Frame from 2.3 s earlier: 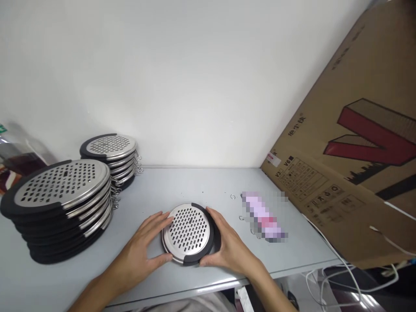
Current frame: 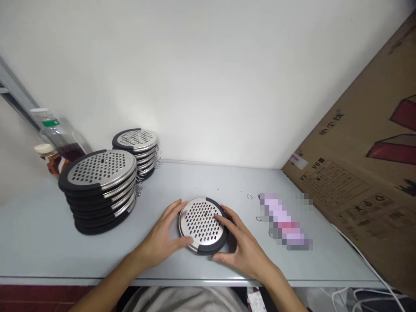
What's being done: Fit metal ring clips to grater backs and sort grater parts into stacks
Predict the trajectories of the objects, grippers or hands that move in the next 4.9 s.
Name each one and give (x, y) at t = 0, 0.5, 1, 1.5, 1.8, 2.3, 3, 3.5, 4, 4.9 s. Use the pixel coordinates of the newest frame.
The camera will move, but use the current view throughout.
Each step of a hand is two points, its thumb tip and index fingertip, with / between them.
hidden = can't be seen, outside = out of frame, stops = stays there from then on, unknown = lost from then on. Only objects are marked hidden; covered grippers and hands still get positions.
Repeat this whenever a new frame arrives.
round steel grater with black back: (203, 225) (205, 227) (202, 226) (203, 233) (202, 234) (203, 234) (205, 228) (205, 225) stops
left hand: (190, 241)/(188, 204) (190, 224)/(188, 204) (191, 224)/(190, 213) (192, 228)/(192, 214) (189, 222)/(188, 218) (188, 222)/(187, 221) (181, 209)/(185, 205) (171, 205)/(182, 197) (187, 228)/(188, 204) (185, 255)/(189, 210)
right hand: (215, 258)/(216, 216) (215, 253)/(220, 210) (215, 248)/(218, 207) (218, 229)/(211, 211) (220, 227)/(209, 218) (218, 228)/(212, 223) (208, 270)/(215, 212) (209, 257)/(209, 220) (219, 227)/(214, 213) (212, 260)/(220, 210)

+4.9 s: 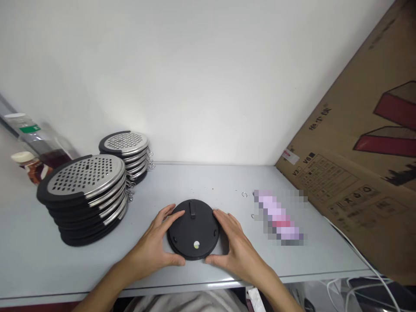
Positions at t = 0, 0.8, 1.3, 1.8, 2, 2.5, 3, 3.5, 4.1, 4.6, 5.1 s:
round steel grater with black back: (193, 229) (193, 227) (201, 239) stops
small metal hook clip: hidden hidden (257, 215) (248, 211) (222, 199) (209, 197) (219, 203) (214, 200) (197, 200) stops
small metal ring: hidden hidden hidden hidden hidden hidden (216, 192) (191, 199) stops
left hand: (180, 260)/(183, 213) (179, 248)/(185, 213) (181, 246)/(185, 214) (180, 249)/(187, 218) (181, 255)/(189, 221) (186, 220)/(191, 209) (211, 196)/(212, 194) (191, 197)/(190, 197) (195, 197)/(196, 196) stops
right hand: (207, 263)/(214, 211) (205, 263)/(211, 210) (266, 215)/(264, 211) (253, 210)/(250, 214) (226, 202)/(225, 205) (214, 198)/(213, 198) (224, 204)/(222, 204) (219, 206)/(214, 204) (198, 200)/(195, 198) (198, 204)/(191, 201) (199, 202)/(192, 201)

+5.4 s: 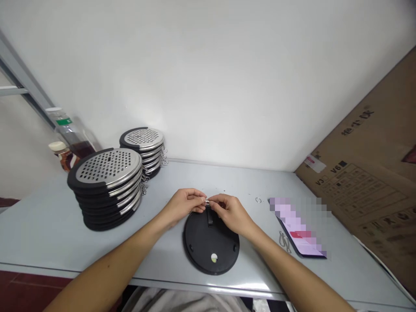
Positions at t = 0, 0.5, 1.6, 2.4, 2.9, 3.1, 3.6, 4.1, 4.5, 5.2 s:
small metal hook clip: (209, 203) (208, 203) (210, 201) (212, 206) (215, 212) (215, 210) (216, 210) (217, 209) (216, 208) (218, 204)
small metal ring: (206, 201) (205, 199) (207, 199) (209, 206) (213, 214) (207, 220) (207, 220) (204, 219) (204, 201) (205, 201)
left hand: (208, 199)/(207, 200) (207, 197)/(207, 196) (211, 205)/(210, 198) (215, 213)/(216, 204) (219, 221)/(222, 211) (216, 215)/(217, 209) (208, 212)/(211, 205) (204, 222)/(204, 217) (205, 219)/(206, 217) (207, 203)/(206, 201)
right hand: (210, 202)/(205, 206) (209, 201)/(208, 207) (210, 203)/(211, 208) (213, 205)/(218, 213) (218, 214)/(223, 223) (217, 212)/(223, 221) (219, 210)/(216, 214) (219, 209)/(216, 212) (219, 210)/(216, 212) (220, 206)/(217, 210)

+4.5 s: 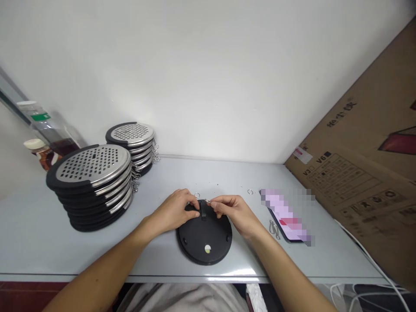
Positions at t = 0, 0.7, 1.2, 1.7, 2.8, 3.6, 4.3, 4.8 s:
small metal hook clip: (209, 202) (210, 198) (210, 199) (210, 198) (209, 205) (208, 206) (208, 201) (217, 199)
small metal ring: (197, 196) (198, 196) (194, 198) (207, 201) (206, 204) (205, 206) (204, 199) (208, 201)
left hand: (199, 213)/(200, 211) (200, 197)/(199, 195) (196, 197)/(194, 197) (209, 204)/(209, 204) (208, 207)/(213, 204) (208, 209)/(213, 205) (204, 205)/(206, 193) (206, 200)/(209, 201)
right hand: (212, 203)/(208, 206) (213, 200)/(210, 204) (213, 200)/(210, 205) (211, 202)/(207, 202) (210, 206)/(212, 215) (209, 208)/(211, 217) (212, 203)/(208, 206) (209, 205)/(212, 197)

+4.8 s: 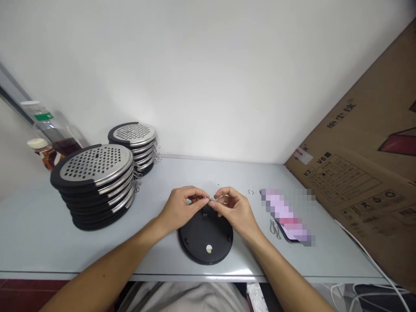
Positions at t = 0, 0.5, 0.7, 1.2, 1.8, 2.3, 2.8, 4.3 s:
round steel grater with black back: (204, 232) (204, 232) (205, 234) (202, 238) stops
small metal hook clip: (218, 198) (208, 203) (206, 208) (205, 206) (208, 204) (205, 204) (204, 205) (207, 208)
small metal ring: (209, 200) (204, 203) (201, 208) (201, 204) stops
left hand: (207, 200)/(210, 200) (203, 205)/(205, 207) (201, 209)/(203, 211) (199, 205)/(201, 207) (199, 201)/(203, 204) (197, 204)/(201, 207) (194, 203)/(202, 206) (201, 202)/(202, 198)
right hand: (210, 204)/(213, 197) (212, 207)/(206, 204) (211, 210)/(204, 208) (209, 209)/(203, 206) (210, 207)/(203, 202) (211, 207)/(202, 207) (211, 207)/(200, 205) (211, 209)/(200, 209)

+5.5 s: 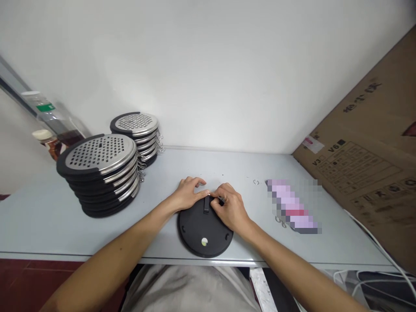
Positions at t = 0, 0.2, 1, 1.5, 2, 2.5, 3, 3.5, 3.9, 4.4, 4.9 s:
round steel grater with black back: (205, 225) (205, 225) (206, 222) (212, 225) (206, 200) (206, 193) (205, 195) (203, 195) (202, 197) (203, 201) (203, 201)
small metal hook clip: (215, 198) (216, 195) (215, 188) (220, 185) (216, 166) (210, 161) (210, 161) (208, 162) (207, 163) (205, 166) (204, 168)
small metal ring: (209, 194) (210, 192) (211, 188) (217, 187) (215, 173) hidden hidden hidden hidden hidden hidden
left hand: (208, 191)/(206, 185) (208, 190)/(205, 184) (208, 189)/(211, 192) (211, 189)/(214, 189) (199, 170)/(215, 192) (194, 162)/(203, 174) (197, 165)/(203, 171) (196, 167)/(202, 172) (196, 168)/(202, 173) (196, 167)/(200, 173) (197, 187)/(199, 176)
right hand: (218, 198)/(211, 200) (219, 198)/(211, 197) (217, 188)/(211, 185) (220, 187)/(219, 189) (216, 155)/(216, 161) (219, 156)/(207, 155) (215, 158)/(206, 155) (211, 166)/(205, 156) (209, 166)/(205, 158) (207, 165)/(201, 161) (204, 172)/(200, 165)

